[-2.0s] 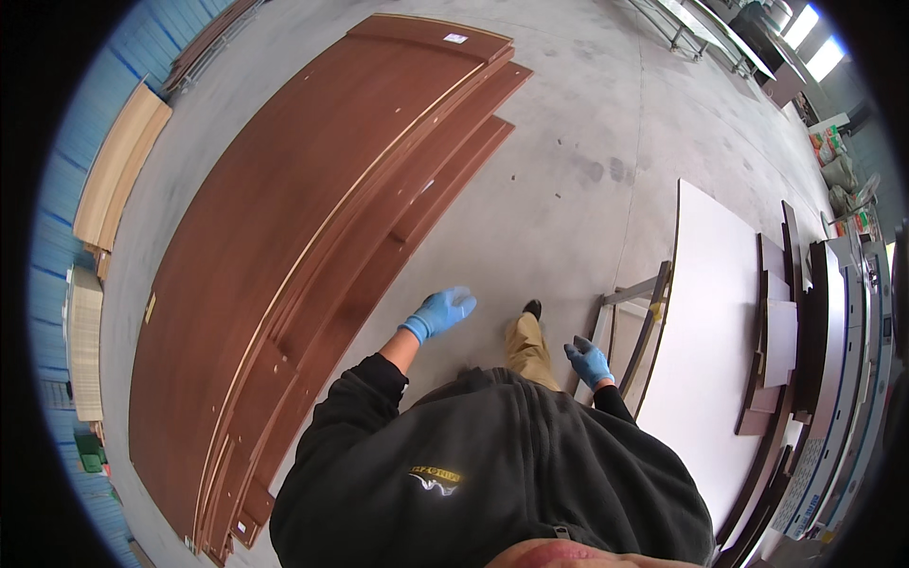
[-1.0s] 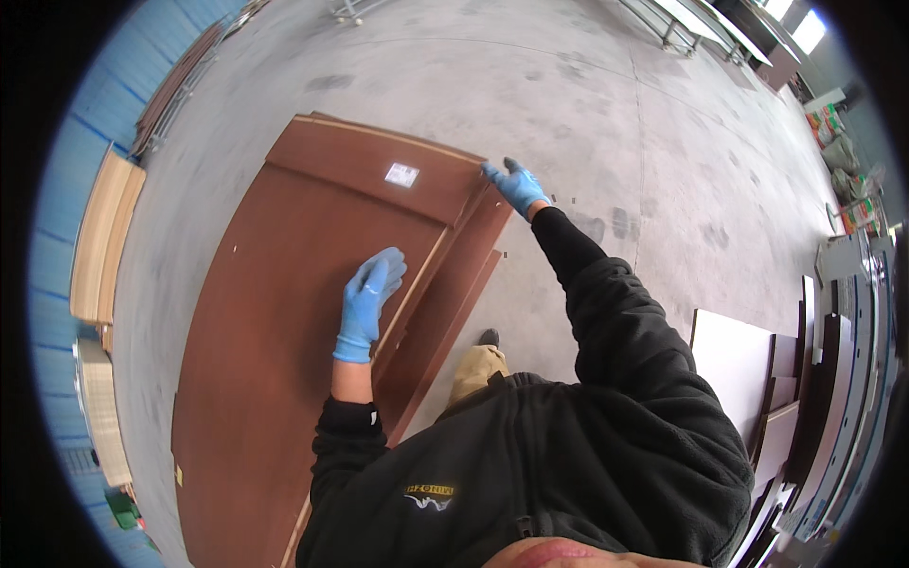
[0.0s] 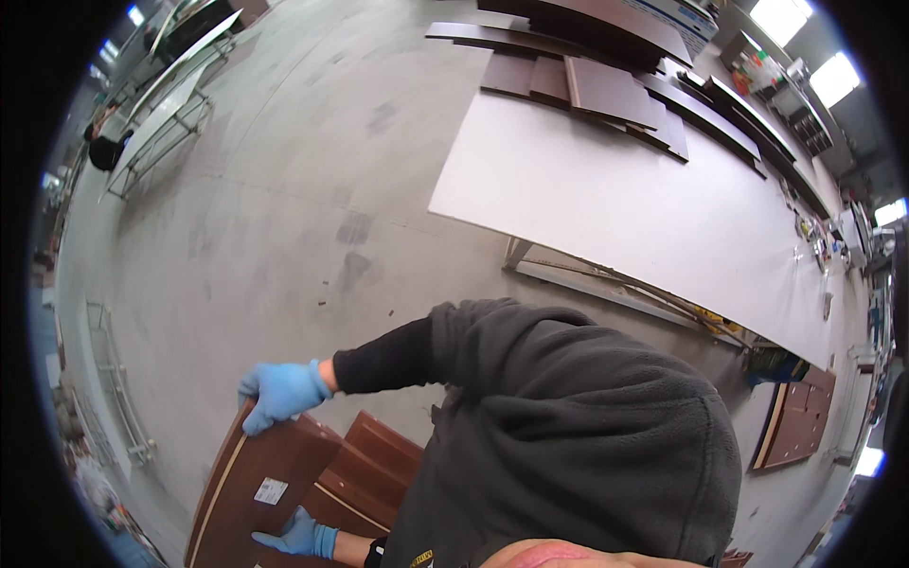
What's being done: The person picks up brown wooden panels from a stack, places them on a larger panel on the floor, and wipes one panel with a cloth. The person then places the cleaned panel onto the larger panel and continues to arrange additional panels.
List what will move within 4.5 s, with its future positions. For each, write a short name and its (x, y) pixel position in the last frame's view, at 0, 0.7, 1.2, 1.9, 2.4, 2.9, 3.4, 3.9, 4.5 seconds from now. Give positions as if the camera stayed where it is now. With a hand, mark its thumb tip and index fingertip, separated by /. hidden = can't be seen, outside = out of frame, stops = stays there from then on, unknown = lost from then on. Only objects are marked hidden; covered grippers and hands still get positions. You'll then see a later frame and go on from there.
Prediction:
narrow brown panel with groove and label: (260, 494) (415, 186) (450, 129) (472, 102) (486, 95) (491, 105) (483, 92) (499, 72) (582, 54)
stack of small brown panels: (594, 97) (594, 97) (594, 97) (589, 113) (584, 119) (590, 120) (587, 121) (593, 111) (598, 114)
left hand: (258, 531)/(242, 513) (357, 202)/(371, 193) (432, 121)/(440, 123) (452, 83)/(457, 90) (471, 79)/(473, 85) (473, 86)/(474, 92) (464, 76)/(467, 81) (472, 49)/(476, 53) (569, 47)/(570, 51)
right hand: (251, 430)/(257, 419) (515, 150)/(508, 160) (553, 160)/(546, 172) (670, 156)/(680, 164) (671, 155)/(686, 164) (670, 164)/(682, 173) (669, 175)/(685, 175) (637, 153)/(653, 149) (634, 155)/(650, 151)

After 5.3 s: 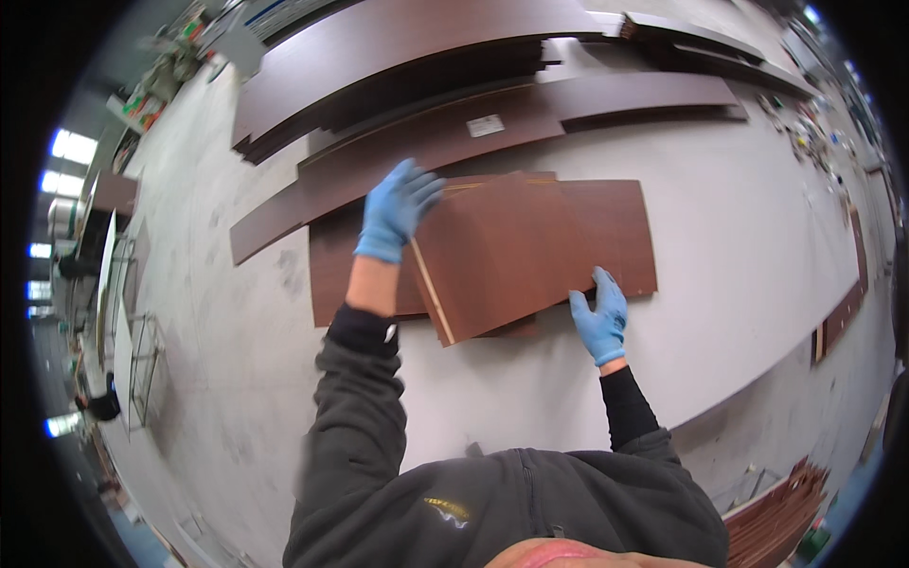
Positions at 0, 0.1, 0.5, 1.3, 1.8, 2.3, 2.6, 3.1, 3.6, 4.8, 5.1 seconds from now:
large plain brown panel: (398, 43) (398, 43) (398, 43) (409, 46) (400, 71) (418, 86) (541, 195) (720, 440) (787, 464) (843, 306) (842, 294)
left hand: (404, 164)/(423, 167) (387, 194)/(390, 192) (379, 252)/(354, 247) (251, 137)/(253, 137) (283, 184)/(299, 173) (295, 208)/(297, 185) (341, 325)/(336, 271) (504, 417)/(516, 391) (687, 441)/(689, 404) (790, 305)/(787, 296) (794, 302)/(785, 290)
right hand: (574, 294)/(597, 270) (573, 293)/(596, 270) (574, 268)/(598, 246) (528, 37)/(523, 50) (501, 38)/(488, 42) (537, 102)/(532, 97) (643, 260)/(638, 240) (730, 462)/(739, 442) (773, 489)/(779, 481) (836, 328)/(836, 326) (838, 318)/(838, 314)

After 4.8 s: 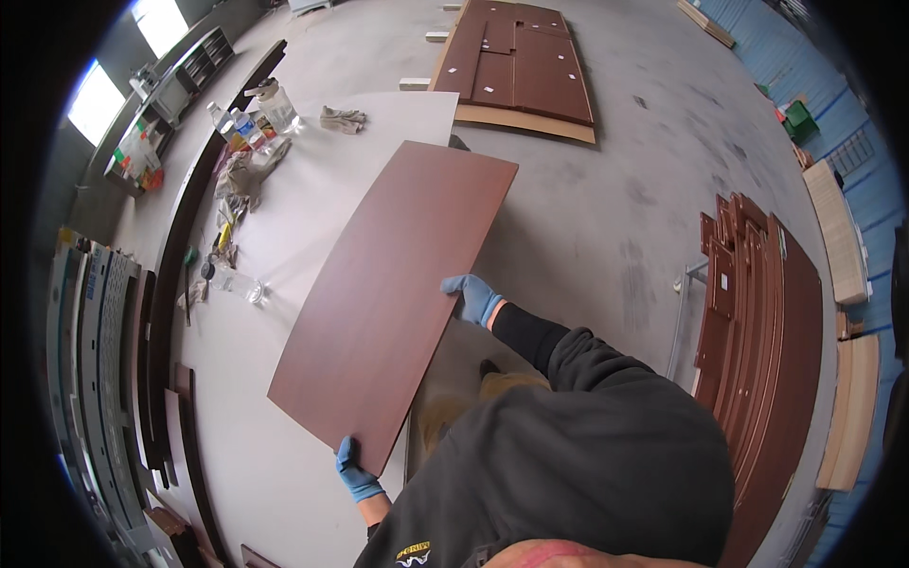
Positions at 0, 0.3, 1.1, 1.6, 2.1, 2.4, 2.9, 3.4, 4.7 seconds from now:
large plain brown panel: (391, 298) (389, 271) (515, 129) (543, 100) (516, 76) (506, 73) (502, 70) stops
left hand: (347, 446)/(341, 435) (353, 421)/(345, 411) (420, 181)/(423, 183) (503, 101)/(500, 106) (500, 60)/(496, 65) (503, 59)/(497, 65) (506, 50)/(499, 57) (509, 46)/(500, 53) (508, 34)/(499, 43)
right hand: (444, 293)/(442, 288) (442, 257)/(438, 253) (578, 130)/(565, 128) (583, 103)/(578, 107) (546, 89)/(543, 94) (531, 87)/(528, 91) (522, 85)/(520, 90) (523, 91)/(520, 95) (524, 94)/(521, 98)

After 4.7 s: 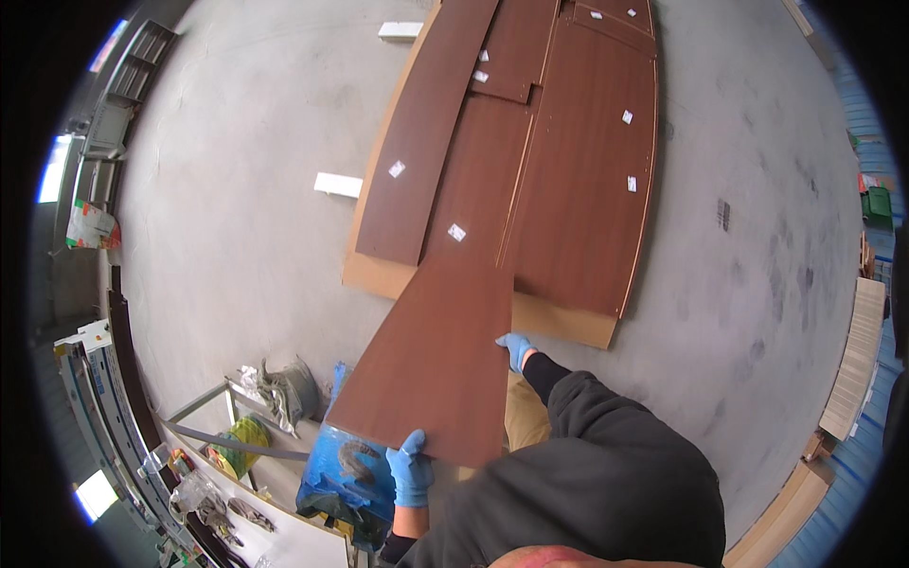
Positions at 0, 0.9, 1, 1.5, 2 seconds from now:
large plain brown panel: (438, 358) (373, 349) (352, 342) (253, 317) (183, 268)
left hand: (419, 436)/(406, 413) (331, 452)/(324, 424) (313, 447)/(309, 423) (236, 425)/(237, 415) (205, 394)/(209, 372)
right hand: (496, 338)/(491, 336) (453, 305)/(443, 308) (428, 299)/(420, 298) (309, 269)/(307, 267) (207, 213)/(209, 212)

